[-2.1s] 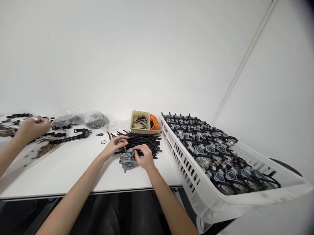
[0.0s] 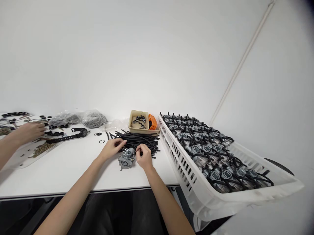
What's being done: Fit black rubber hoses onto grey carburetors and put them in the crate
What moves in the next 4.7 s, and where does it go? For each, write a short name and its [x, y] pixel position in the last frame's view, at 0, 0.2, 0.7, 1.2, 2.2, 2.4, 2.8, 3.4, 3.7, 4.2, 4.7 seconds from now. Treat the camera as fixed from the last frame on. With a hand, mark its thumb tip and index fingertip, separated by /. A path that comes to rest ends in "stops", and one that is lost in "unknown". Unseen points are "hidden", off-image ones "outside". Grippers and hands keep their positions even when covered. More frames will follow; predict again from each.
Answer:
left hand: [127, 142]/[125, 147] [125, 141]/[123, 147] [125, 141]/[124, 146] [124, 140]/[125, 142] [121, 140]/[121, 143] [120, 140]/[120, 142] [121, 140]/[121, 142] [131, 155]/[132, 145] [132, 153]/[133, 145] stops
right hand: [140, 151]/[136, 152] [142, 149]/[137, 149] [144, 126]/[142, 125] [142, 125]/[142, 124] [133, 144]/[133, 142] [132, 148]/[131, 146] [131, 148]/[130, 147] [137, 145]/[135, 144] stops

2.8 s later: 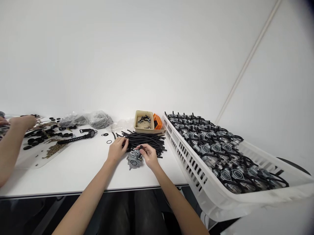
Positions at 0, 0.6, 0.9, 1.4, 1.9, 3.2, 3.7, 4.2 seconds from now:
small metal cap with black rubber tip: [139, 148] [144, 144] stops
left hand: [128, 140]/[128, 142] [139, 155]/[140, 146] stops
right hand: [140, 149]/[138, 147] [144, 145]/[143, 144] [145, 144]/[143, 143] [145, 144]/[143, 142] [144, 145]/[144, 143] [144, 146]/[142, 142] [143, 146]/[143, 146] [146, 143]/[145, 146]

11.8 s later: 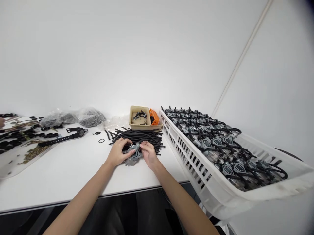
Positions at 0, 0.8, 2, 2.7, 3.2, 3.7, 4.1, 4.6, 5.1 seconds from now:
grey carburetor: [134, 154] [133, 155] [134, 155] [134, 155] [133, 155] [132, 155] [136, 150] [132, 142] [132, 143]
small metal cap with black rubber tip: [140, 143] [139, 141] [140, 142] [139, 142] [139, 142] [139, 142] [142, 135] [133, 126] [135, 127]
left hand: [135, 149]/[133, 145] [135, 150]/[133, 144] [135, 149]/[133, 144] [135, 149]/[133, 144] [135, 150]/[133, 144] [135, 150]/[133, 144] [131, 150]/[137, 140] [128, 139]/[134, 141] [129, 138]/[135, 141]
right hand: [141, 145]/[143, 145] [138, 145]/[138, 142] [138, 144]/[137, 142] [139, 145]/[137, 142] [137, 145]/[137, 143] [137, 145]/[137, 143] [141, 137]/[138, 135] [140, 130]/[139, 128] [165, 124]/[163, 120]

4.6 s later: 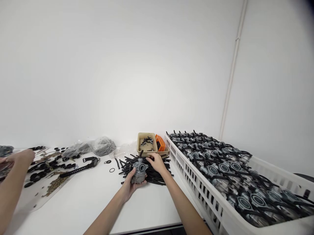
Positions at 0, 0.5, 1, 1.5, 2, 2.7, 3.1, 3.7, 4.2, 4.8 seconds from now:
grey carburetor: [140, 171] [140, 173] [140, 171] [143, 175] [142, 175] [141, 173] [141, 174] [143, 179] [143, 181] [142, 182]
small metal cap with black rubber tip: [141, 155] [142, 155] [142, 155] [145, 158] [144, 157] [143, 157] [143, 157] [148, 162] [148, 164] [148, 165]
black rubber hose: hidden [166, 140] [185, 171] [176, 194] [172, 205] [167, 207] [169, 199] [157, 183] [156, 184] [154, 183]
left hand: [136, 168]/[142, 170] [137, 167]/[143, 170] [137, 168]/[143, 170] [142, 171]/[144, 172] [141, 171]/[144, 172] [141, 171]/[143, 171] [140, 170]/[144, 172] [141, 176]/[144, 178] [139, 176]/[144, 181] [139, 174]/[143, 180]
right hand: [147, 158]/[146, 156] [169, 151]/[167, 147] [168, 164]/[165, 161] [151, 182]/[149, 181] [149, 184]/[148, 185] [144, 187]/[144, 186] [145, 186]/[145, 182] [148, 184]/[155, 179] [148, 184]/[155, 178] [145, 188]/[151, 173]

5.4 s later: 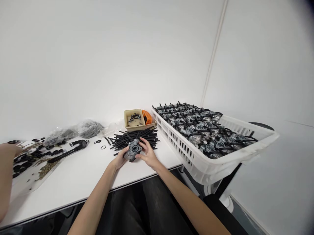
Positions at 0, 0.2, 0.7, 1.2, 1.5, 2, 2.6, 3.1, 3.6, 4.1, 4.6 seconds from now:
black rubber hose: [141, 149] [141, 149] [128, 150] [127, 148] [127, 147] [126, 150] [130, 153] [134, 157] stops
left hand: [130, 146]/[134, 149] [131, 147]/[133, 150] [132, 150]/[133, 151] [119, 140]/[134, 149] [124, 140]/[134, 149] [129, 144]/[133, 146] [131, 146]/[133, 149] [135, 147]/[137, 145] stops
right hand: [135, 157]/[139, 139] [136, 157]/[139, 138] [136, 160]/[140, 137] [135, 162]/[138, 139] [134, 164]/[137, 139] [135, 159]/[140, 137] [137, 153]/[139, 138] [133, 158]/[140, 138] stops

